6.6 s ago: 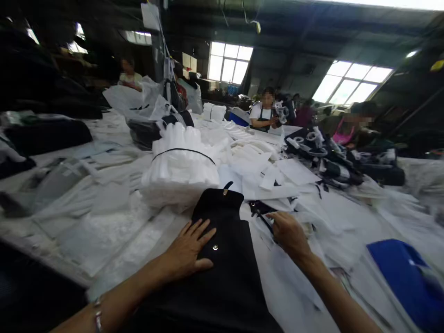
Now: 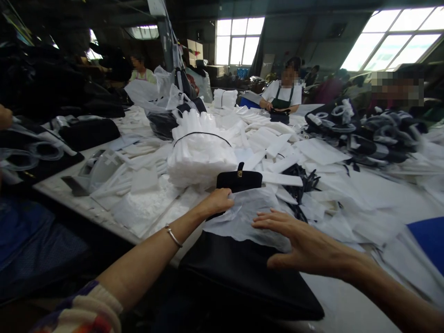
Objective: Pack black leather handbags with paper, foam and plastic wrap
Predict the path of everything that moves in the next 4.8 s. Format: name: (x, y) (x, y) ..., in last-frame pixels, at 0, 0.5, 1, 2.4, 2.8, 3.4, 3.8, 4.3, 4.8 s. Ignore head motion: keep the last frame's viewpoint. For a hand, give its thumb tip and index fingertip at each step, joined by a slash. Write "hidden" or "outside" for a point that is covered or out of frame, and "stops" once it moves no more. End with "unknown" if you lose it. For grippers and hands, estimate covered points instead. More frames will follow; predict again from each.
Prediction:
white tissue paper sheet: (248, 217) (253, 221) (256, 221) (242, 229) (242, 231) (252, 231) (254, 234) (252, 231) (252, 228)
left hand: (229, 202)/(231, 202) (230, 203)/(231, 203) (231, 205)/(232, 203) (194, 212)/(180, 213) (239, 204)/(237, 202) (244, 210)/(236, 203) (247, 220)/(236, 205) (245, 218)/(237, 204) (242, 208)/(236, 202)
right hand: (269, 263)/(251, 225) (278, 264)/(277, 264) (238, 211)/(233, 199) (222, 220)/(234, 202) (223, 218)/(235, 202) (263, 198)/(266, 199) (271, 202)/(271, 203) (238, 215)/(241, 198) (237, 220)/(236, 202)

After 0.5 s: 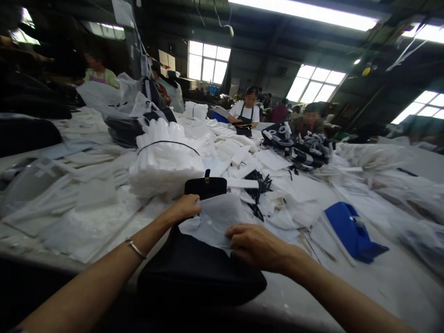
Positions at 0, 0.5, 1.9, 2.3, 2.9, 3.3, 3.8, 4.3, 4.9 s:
white tissue paper sheet: (216, 222) (220, 223) (208, 234) (208, 235) (217, 234) (219, 235) (218, 234) (217, 231) (211, 228)
left hand: (197, 210)/(198, 210) (198, 212)/(199, 210) (158, 223)/(142, 226) (205, 209)/(204, 208) (210, 215)/(203, 209) (212, 223)/(203, 211) (211, 222)/(204, 211) (208, 213)/(203, 209) (176, 239)/(187, 222)
right hand: (235, 255)/(234, 256) (203, 216)/(200, 206) (189, 227)/(201, 209) (189, 225)/(202, 209) (227, 202)/(229, 202) (233, 204)/(233, 205) (205, 220)/(208, 204) (204, 226)/(203, 209) (202, 229)/(203, 210)

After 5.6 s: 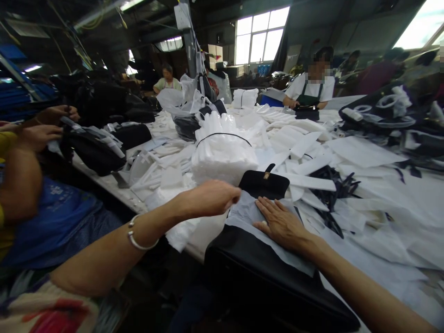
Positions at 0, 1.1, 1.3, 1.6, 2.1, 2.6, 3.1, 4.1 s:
left hand: (235, 201)/(239, 206) (271, 237)/(272, 204) (260, 229)/(270, 222) (264, 238)/(273, 224) (263, 239)/(271, 225) (263, 240)/(271, 226) (262, 240)/(272, 226) (263, 236)/(263, 214)
right hand: (254, 224)/(255, 202) (263, 223)/(268, 202) (268, 224)/(273, 203) (275, 222)/(275, 204) (260, 172)/(263, 175) (273, 196)/(273, 193) (267, 176)/(273, 164) (263, 201)/(258, 202)

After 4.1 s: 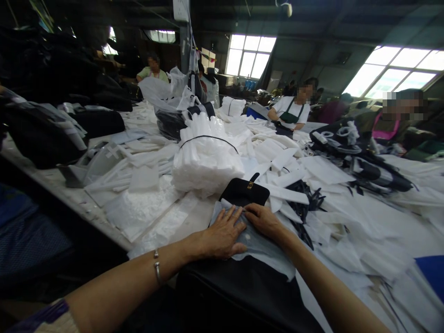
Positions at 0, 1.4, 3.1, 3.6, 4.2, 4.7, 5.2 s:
black leather handbag: (241, 271) (251, 277) (259, 284) (258, 284) (253, 281) (251, 281) (249, 283)
left hand: (245, 251)/(246, 226) (247, 248)/(249, 227) (241, 270)/(239, 266) unknown
right hand: (247, 212)/(241, 212) (251, 231)/(247, 223) (254, 239)/(251, 235) (263, 242)/(251, 243) (256, 250)/(244, 250) (270, 261)/(262, 262) (267, 262)/(260, 268)

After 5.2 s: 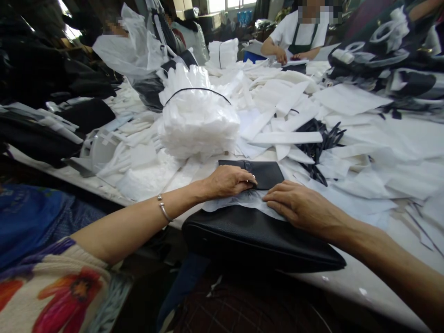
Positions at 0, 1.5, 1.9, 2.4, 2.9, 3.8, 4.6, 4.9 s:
black leather handbag: (257, 224) (257, 214) (264, 225) (254, 228) (248, 229) (243, 223) (240, 233) (255, 234)
white tissue paper sheet: (251, 201) (251, 201) (251, 201) (251, 201) (251, 201) (265, 196) (259, 192) hidden
left hand: (251, 185)/(257, 185) (221, 163)/(225, 160) (192, 175)/(201, 180) (173, 236)/(196, 237) (207, 290)/(209, 257) (239, 236)/(238, 220) (204, 277)/(206, 237) (234, 261)/(227, 207)
right hand: (268, 203)/(263, 209) (269, 162)/(269, 158) (330, 194)/(326, 191) (228, 213)/(230, 185) (250, 275)/(236, 209) (254, 226)/(250, 213) (205, 228)/(216, 235) (247, 183)/(252, 184)

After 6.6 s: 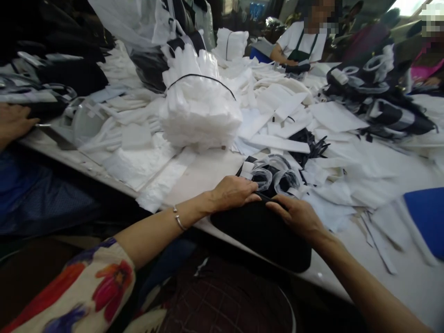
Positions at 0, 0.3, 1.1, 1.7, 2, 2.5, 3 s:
black leather handbag: (265, 220) (261, 215) (263, 213) (262, 215) (267, 209) (263, 217) (264, 216)
left hand: (259, 200)/(252, 193) (259, 197)/(252, 191) (257, 182)/(243, 172) (248, 160)/(241, 163) (256, 187)/(268, 182) (269, 207)/(271, 198) (268, 205)/(271, 197)
right hand: (269, 204)/(273, 207) (262, 204)/(261, 193) (260, 201)/(260, 191) (256, 197)/(256, 192) (258, 196)/(255, 194) (293, 194)/(296, 205) (299, 182)/(301, 188)

